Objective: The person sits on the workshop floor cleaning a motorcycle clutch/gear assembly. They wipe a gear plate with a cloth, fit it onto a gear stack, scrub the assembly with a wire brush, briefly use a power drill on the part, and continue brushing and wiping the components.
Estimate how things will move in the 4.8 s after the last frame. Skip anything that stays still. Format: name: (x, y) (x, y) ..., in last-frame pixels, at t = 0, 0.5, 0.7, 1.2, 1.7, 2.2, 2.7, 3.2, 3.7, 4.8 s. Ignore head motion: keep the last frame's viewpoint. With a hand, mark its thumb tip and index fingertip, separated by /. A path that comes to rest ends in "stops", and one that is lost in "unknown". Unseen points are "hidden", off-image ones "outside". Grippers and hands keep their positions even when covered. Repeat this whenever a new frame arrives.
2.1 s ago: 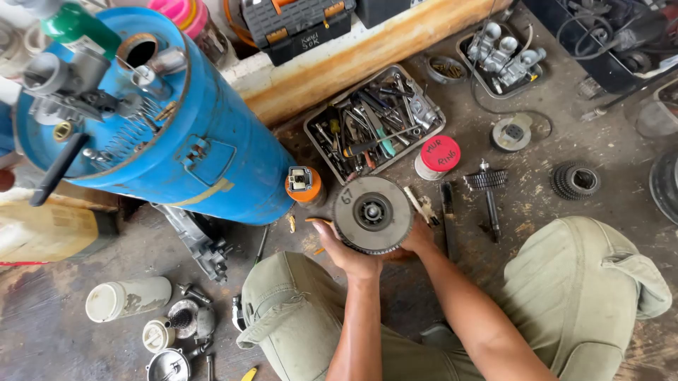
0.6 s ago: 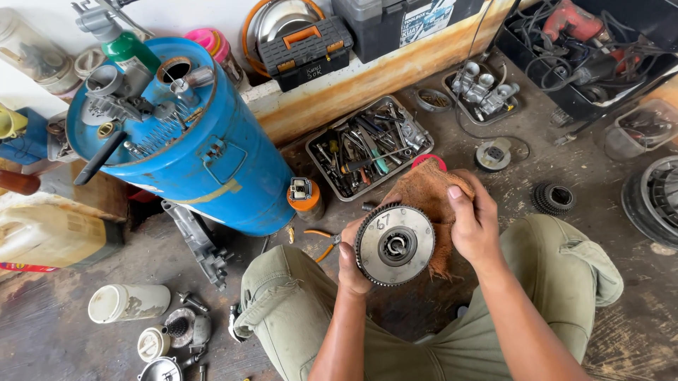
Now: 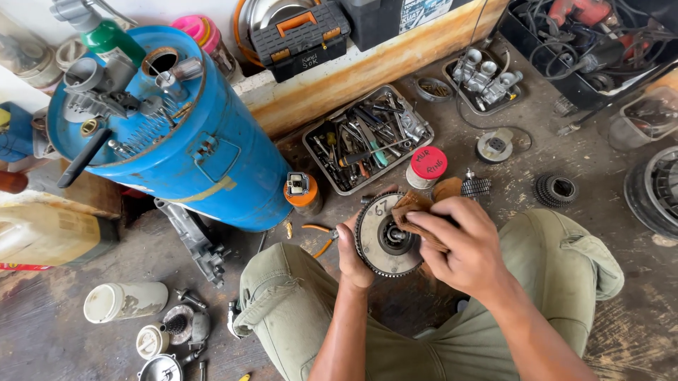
metal gear assembly marked 67: (390, 235) (393, 228) (393, 229) (399, 229) (399, 230) (394, 228) (397, 205) (410, 225) (412, 248) hidden
brown cloth rag: (422, 207) (433, 236) (433, 248) (446, 261) (435, 263) (446, 254) (411, 244) (411, 248) (398, 233) (398, 233)
left hand: (334, 219)/(404, 203) (346, 213)/(398, 196) (349, 212)/(399, 195) (336, 215)/(392, 208) (347, 212)/(404, 205) (330, 214)/(399, 192) (356, 176)/(380, 172) (392, 202)/(389, 212) (410, 224)/(397, 223) outside
right hand: (426, 233)/(409, 216) (421, 230)/(400, 219) (418, 225)/(400, 220) (448, 222)/(417, 204) (428, 232)/(402, 227) (466, 211)/(441, 208) (428, 192)/(415, 192) (428, 201)/(430, 215) (427, 211)/(432, 216) outside

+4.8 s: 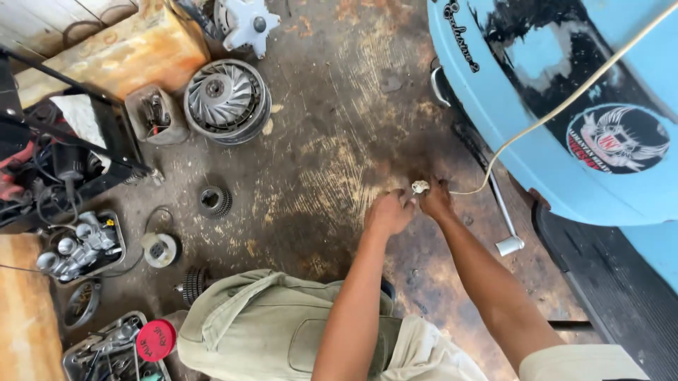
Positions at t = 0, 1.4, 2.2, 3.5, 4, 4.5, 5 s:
white plug with cord: (421, 187) (69, 277) (141, 268) (174, 246) (173, 248) (177, 248) (97, 293)
round extension socket: (100, 301) (100, 301) (100, 301) (124, 275) (106, 286) (79, 305) outside
left hand: (415, 201)/(403, 194) (65, 291)/(51, 286) (138, 275)/(131, 271) (188, 259)/(153, 257) (185, 260)/(153, 258) (180, 267)/(155, 265) outside
right hand: (424, 192)/(430, 174) (68, 282)/(51, 285) (152, 261)/(154, 255) (181, 249)/(176, 241) (183, 250)/(171, 247) (185, 248)/(172, 246) outside/(61, 374)

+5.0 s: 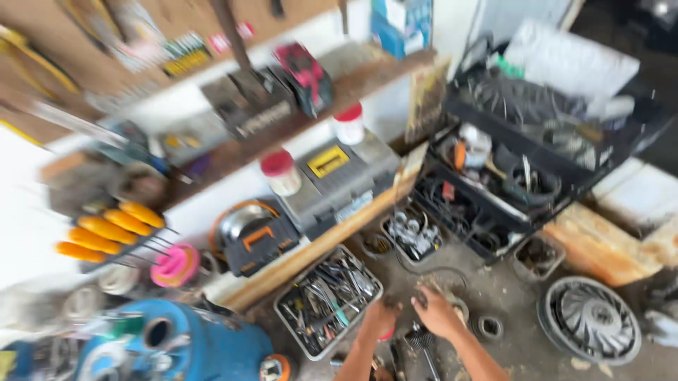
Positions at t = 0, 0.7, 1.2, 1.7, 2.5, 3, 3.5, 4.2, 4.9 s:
left hand: (400, 307)/(396, 306) (299, 298)/(310, 299) (318, 245)/(333, 236) (425, 133)/(428, 136) outside outside outside (246, 267)/(254, 268) (135, 202)/(111, 184)
right hand: (415, 301)/(418, 288) (449, 249)/(440, 235) (476, 166)/(455, 154) (582, 27)/(550, 33) outside outside outside (261, 141)/(261, 140) (211, 213)/(216, 204)

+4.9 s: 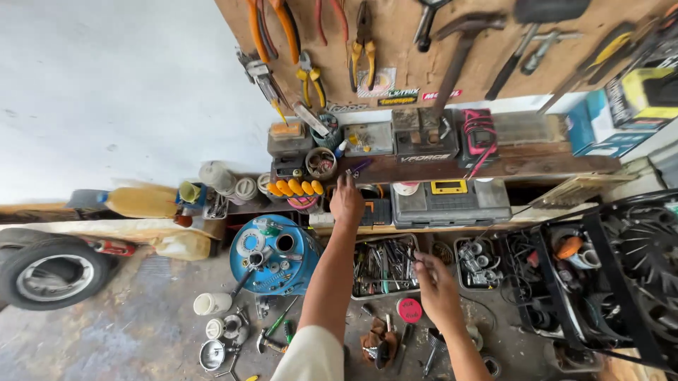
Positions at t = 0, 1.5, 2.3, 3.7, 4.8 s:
small purple tool: (358, 168) (435, 377) outside hidden hidden
left hand: (354, 192)/(348, 172) (424, 373)/(417, 369) outside outside (411, 341)/(408, 336)
right hand: (416, 269)/(415, 257) (437, 368)/(443, 369) outside outside (428, 364)/(428, 361)

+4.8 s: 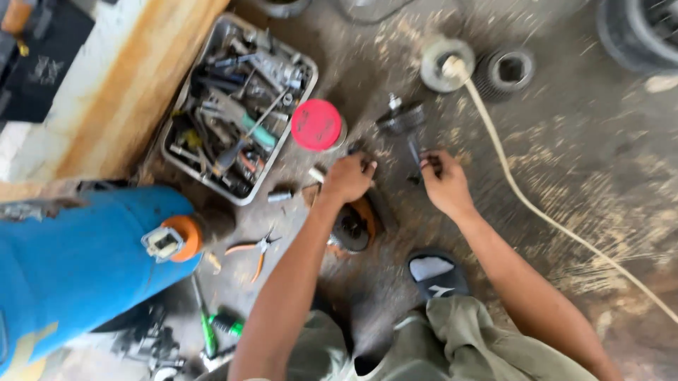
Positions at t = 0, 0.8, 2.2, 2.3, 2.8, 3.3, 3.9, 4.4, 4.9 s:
metal gear assembly marked 67: (350, 229) (343, 226) (310, 257) (308, 264) (261, 362) outside outside outside outside
left hand: (372, 166)/(367, 164) (355, 253)/(327, 206) (296, 320)/(295, 272) (283, 341)/(282, 286) outside outside outside outside outside
right hand: (423, 164)/(421, 160) (372, 215)/(379, 188) (332, 287)/(333, 256) (320, 312)/(326, 286) outside outside outside outside outside

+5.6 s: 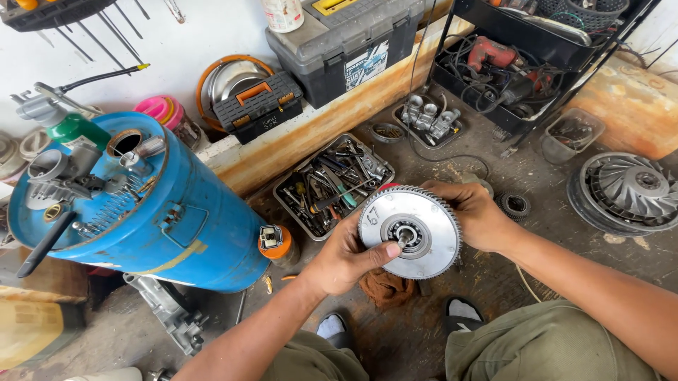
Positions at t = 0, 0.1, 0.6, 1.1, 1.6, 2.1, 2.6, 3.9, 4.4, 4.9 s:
metal gear assembly marked 67: (409, 232) (408, 231) (360, 224) (347, 246) (347, 246) (304, 248) (285, 264) outside outside outside
claw hammer with black and yellow handle: hidden hidden hidden hidden hidden hidden hidden outside outside (172, 317)
left hand: (398, 254)/(402, 229) (399, 253)/(401, 225) (324, 200)/(364, 203) (303, 223)/(338, 210) (304, 225)/(337, 210) (262, 239)/(288, 227) (241, 258)/(270, 243) outside outside outside
right hand: (421, 206)/(410, 205) (418, 207)/(406, 205) (416, 205)/(406, 202) (402, 238)/(392, 224) (390, 238)/(387, 223) (409, 181)/(399, 160) (373, 184)/(364, 173) outside outside/(226, 377) (185, 326)/(190, 320)

